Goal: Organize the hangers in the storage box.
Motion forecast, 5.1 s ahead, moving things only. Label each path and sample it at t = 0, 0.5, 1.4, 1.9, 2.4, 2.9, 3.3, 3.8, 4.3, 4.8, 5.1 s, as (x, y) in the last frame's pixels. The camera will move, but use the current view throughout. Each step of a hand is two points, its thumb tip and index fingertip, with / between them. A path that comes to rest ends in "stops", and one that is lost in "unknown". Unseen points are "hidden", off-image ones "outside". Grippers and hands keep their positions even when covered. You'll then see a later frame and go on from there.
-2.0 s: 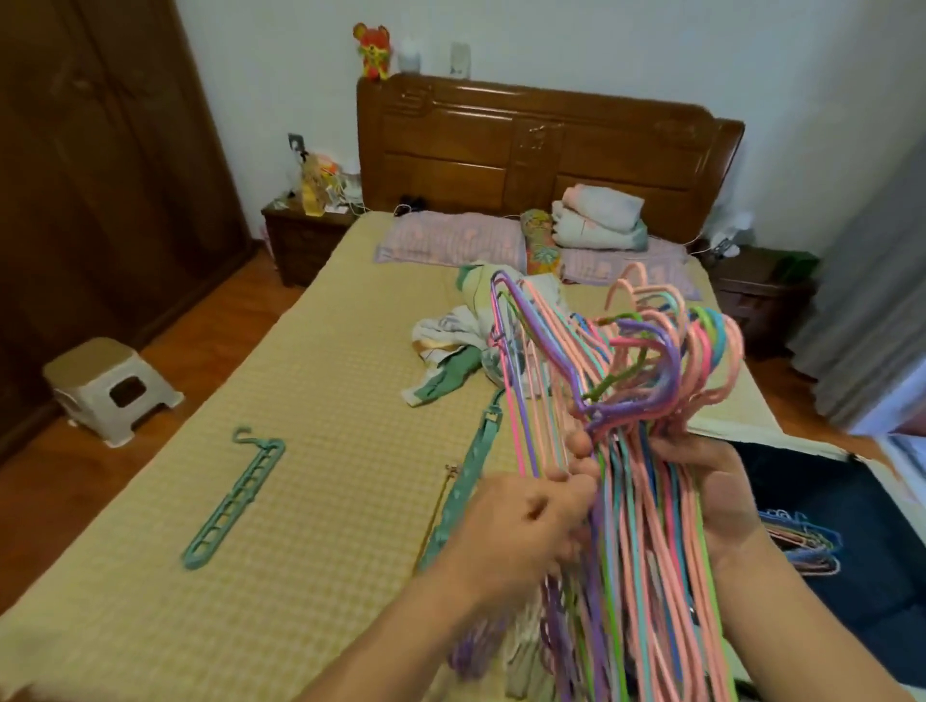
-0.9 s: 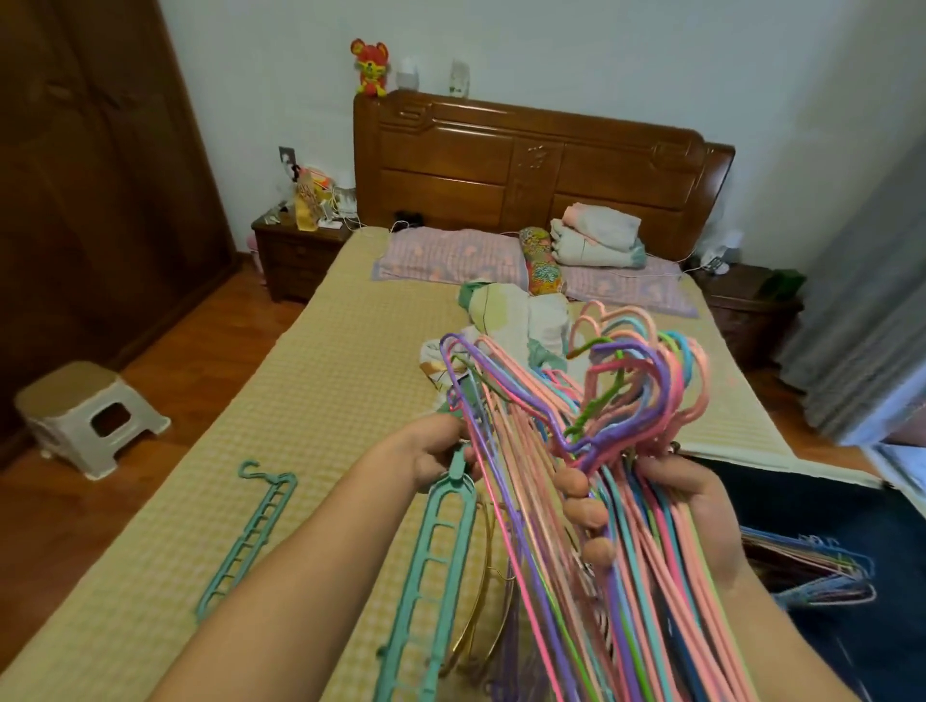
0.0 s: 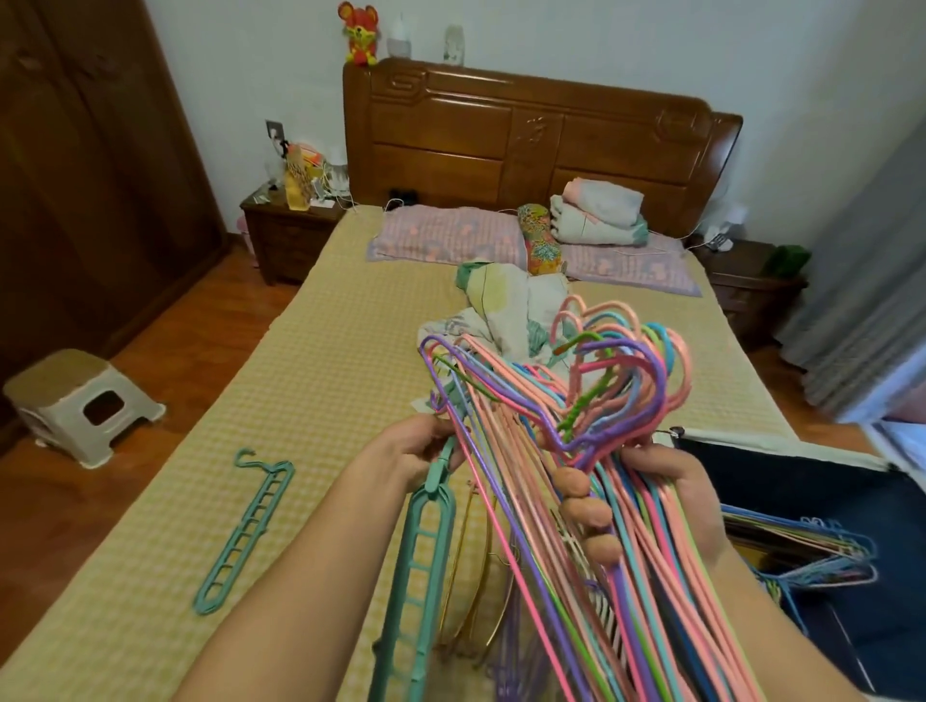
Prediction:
teal multi-slot hanger: (414, 579) (322, 570) (347, 478) stops
large bundle of mostly pink hangers: (593, 514) (597, 515) (528, 551) (548, 566) (590, 557) (616, 544) (675, 433) (887, 473) (921, 498) outside outside
small bunch of purple, pink and green hangers: hidden hidden hidden (471, 571) (344, 543) (366, 597) (403, 593) stops
left hand: (456, 437)/(465, 430) (357, 403)/(367, 413) (532, 497)/(545, 491) (509, 513)/(521, 510) (365, 548)/(383, 539) (430, 624)/(407, 607) (674, 523)/(619, 415) (799, 468)/(796, 446) (845, 526)/(841, 474) (909, 537)/(889, 464) outside
right hand: (598, 440)/(546, 462) (579, 438)/(542, 477) (518, 513)/(494, 491) (522, 531)/(504, 521) (561, 514)/(553, 508) (588, 507)/(580, 499) (617, 430)/(615, 418) outside outside/(904, 396) outside outside

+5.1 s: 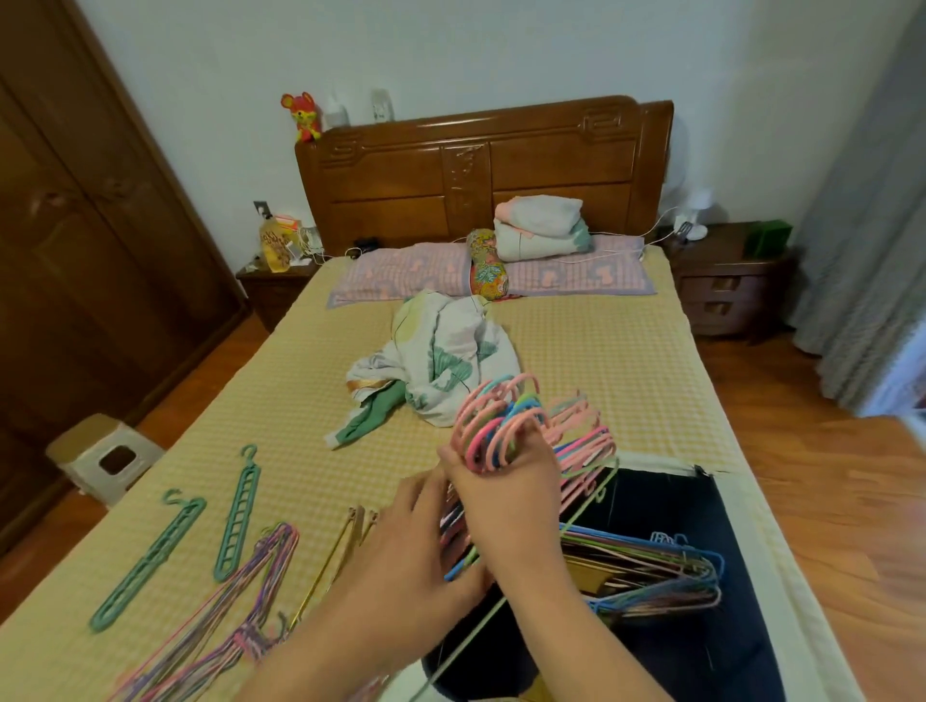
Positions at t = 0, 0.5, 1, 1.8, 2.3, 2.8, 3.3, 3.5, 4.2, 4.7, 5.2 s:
large bundle of mostly pink hangers: (492, 492) (465, 548) (481, 548) (489, 549) (502, 539) (473, 522) (481, 518) (480, 529) (471, 541) (466, 566) (487, 563)
left hand: (501, 556)/(485, 466) (517, 489)/(515, 439) (518, 442)/(526, 443) (488, 399)/(508, 415) (470, 391)/(488, 387) (477, 410)/(478, 360) (458, 388)/(458, 346) (436, 391)/(435, 367) (423, 415)/(427, 380) (394, 375)/(392, 352) (288, 357)/(312, 367)
right hand: (438, 442)/(471, 441) (447, 480)/(446, 439) (462, 478)/(463, 433) (472, 418)/(468, 408) (482, 405)/(470, 387) (462, 410)/(456, 384) (462, 422)/(456, 419) (441, 426)/(447, 430) (436, 443)/(419, 428) (425, 481)/(419, 482) (456, 462)/(446, 466)

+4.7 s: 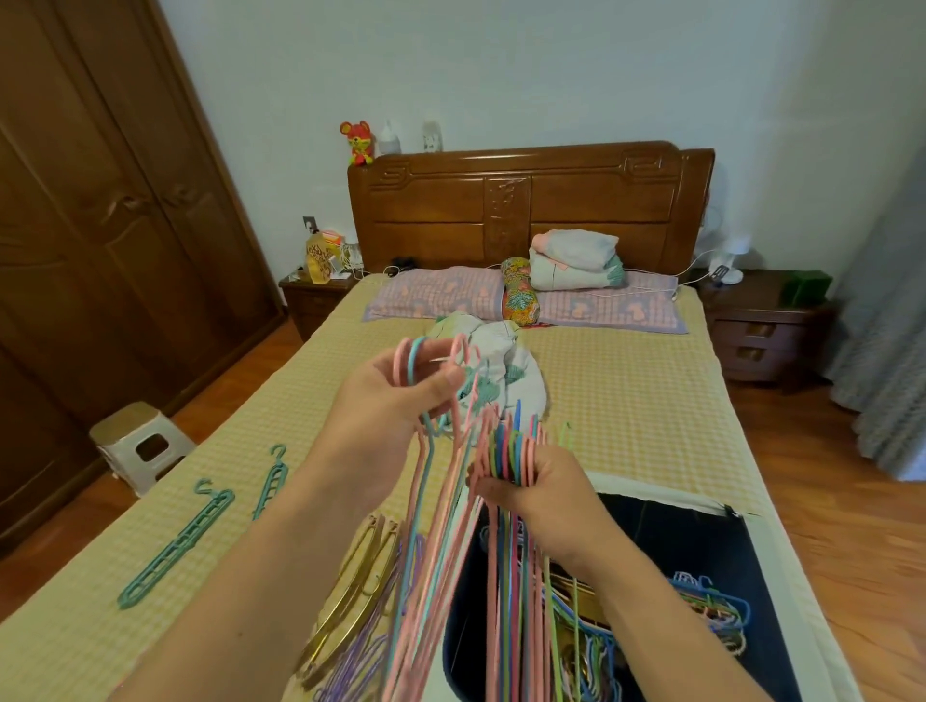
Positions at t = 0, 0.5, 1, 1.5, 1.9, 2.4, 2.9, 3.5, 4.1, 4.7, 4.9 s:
large bundle of mostly pink hangers: (514, 557) (529, 561) (526, 546) (456, 543) (453, 540) (466, 512) (463, 509) (514, 565) (532, 531) (504, 545) (549, 538)
left hand: (462, 378)/(463, 358) (367, 355)/(384, 366) (378, 380)/(398, 372) (435, 424)/(437, 404) (353, 363)/(362, 369) (381, 394)/(400, 389) (444, 391)/(478, 400) (599, 448)/(552, 403) (484, 508)/(492, 495) (462, 531)/(487, 493) (503, 504)/(521, 477)
right hand: (476, 479)/(471, 479) (505, 465)/(495, 467) (511, 435)/(501, 431) (434, 449)/(415, 425) (434, 461)/(425, 456) (472, 418)/(462, 406) (454, 422)/(450, 408) (554, 422)/(571, 421) (544, 447)/(549, 427) (591, 554)/(571, 495) (632, 548)/(616, 500)

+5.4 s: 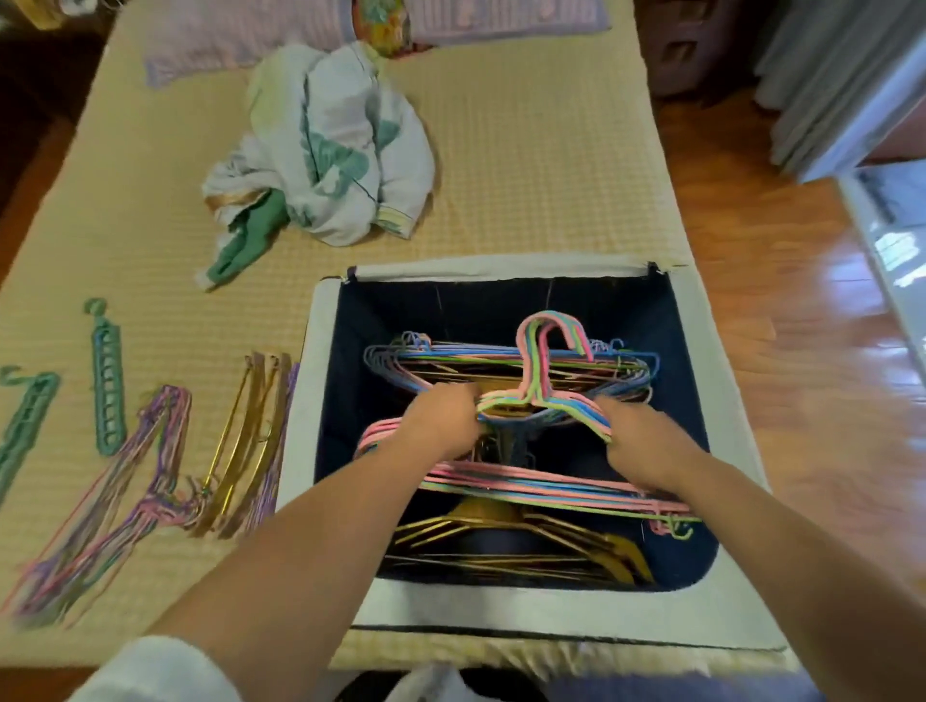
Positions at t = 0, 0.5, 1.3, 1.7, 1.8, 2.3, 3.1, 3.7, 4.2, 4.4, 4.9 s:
large bundle of mostly pink hangers: (528, 456) (495, 537) (484, 533) (480, 530) (479, 529) (484, 536) (480, 541) (477, 540) (475, 536) (475, 536) (479, 543)
left hand: (475, 418)/(479, 405) (477, 516)/(476, 480) (448, 515)/(467, 504) (457, 501)/(475, 496) (466, 498)/(476, 494) (463, 504)/(475, 503) (466, 499)/(473, 492) (453, 504)/(471, 501) (446, 500)/(460, 503) (455, 488)/(456, 492) (454, 502)/(456, 509)
right hand: (611, 442)/(590, 407) (551, 530)/(527, 505) (496, 447)/(514, 453) (504, 446)/(515, 447) (506, 453)/(513, 446) (518, 470)/(508, 436) (506, 372)/(508, 403) (527, 398)/(546, 413) (537, 390)/(532, 399) (531, 383)/(530, 388) (495, 442)/(490, 447)

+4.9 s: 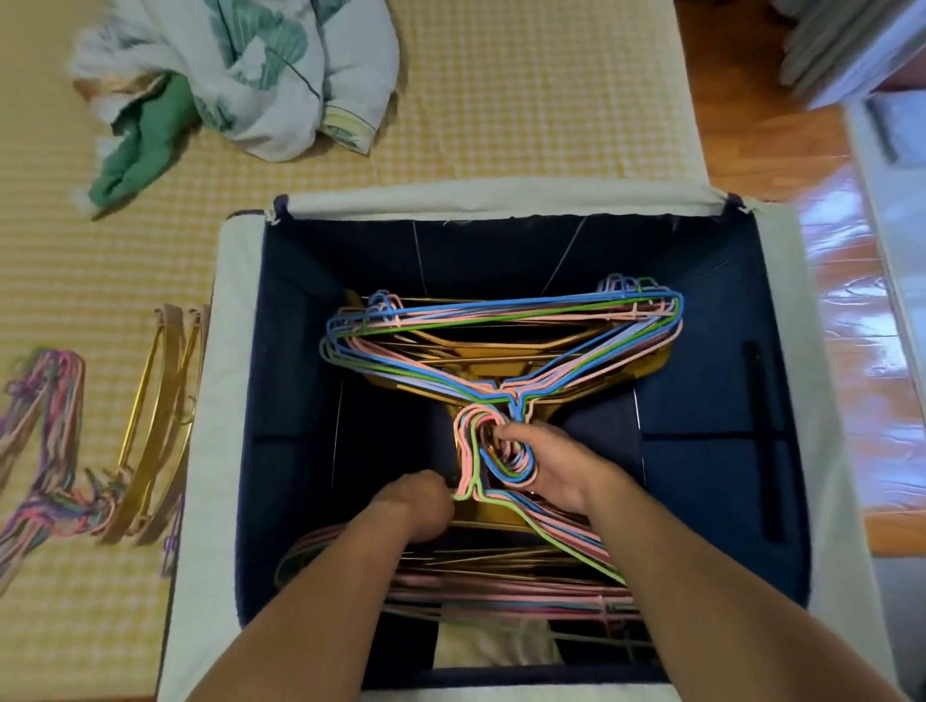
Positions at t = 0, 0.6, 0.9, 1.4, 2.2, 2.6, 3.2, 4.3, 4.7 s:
large bundle of mostly pink hangers: (475, 557) (468, 560) (469, 555) (472, 554) (475, 534) stops
small bunch of purple, pink and green hangers: (40, 470) (40, 470) (40, 470) (40, 470) (40, 470) (40, 470) (40, 470) (52, 495) outside
left hand: (439, 501)/(440, 505) (433, 501)/(431, 504) (426, 500)/(430, 505) (431, 494)/(431, 497) (401, 453)/(394, 411) (173, 615)/(210, 565) outside (30, 549)/(42, 541) outside
right hand: (492, 431)/(483, 433) (500, 411)/(487, 419) (498, 417)/(478, 422) (495, 408)/(497, 411) (550, 397)/(543, 401) (513, 427)/(501, 426) outside (19, 600)/(5, 605) outside

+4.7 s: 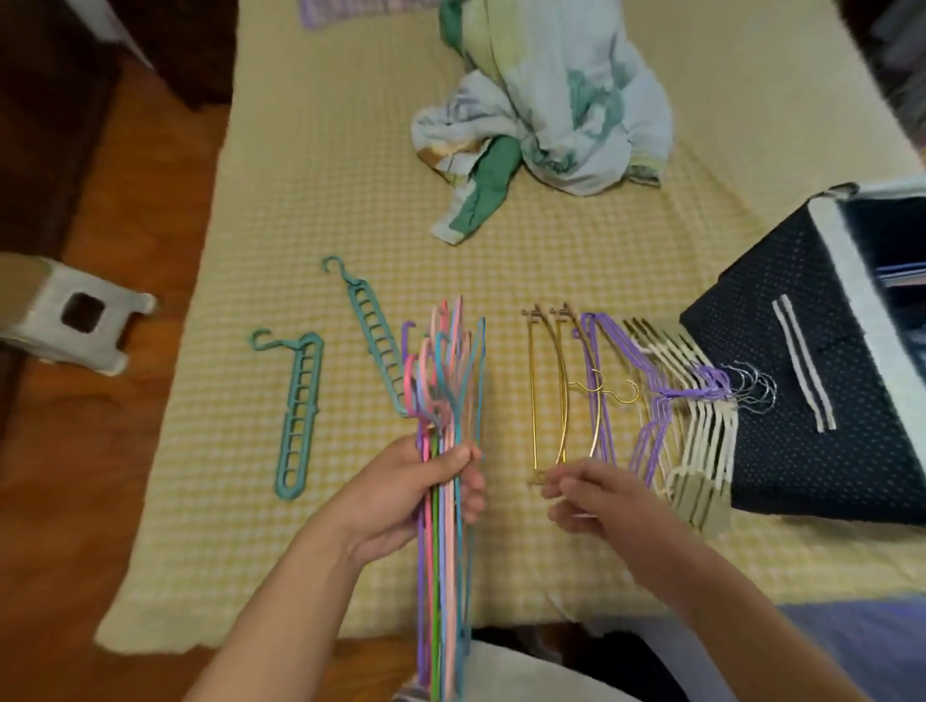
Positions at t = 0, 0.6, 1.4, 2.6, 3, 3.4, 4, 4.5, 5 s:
small bunch of purple, pink and green hangers: (441, 485) (795, 528) outside outside outside outside outside outside outside
left hand: (476, 453)/(485, 459) outside outside outside outside outside outside outside outside
right hand: (555, 483)/(542, 482) outside/(895, 474) outside outside outside outside outside outside outside

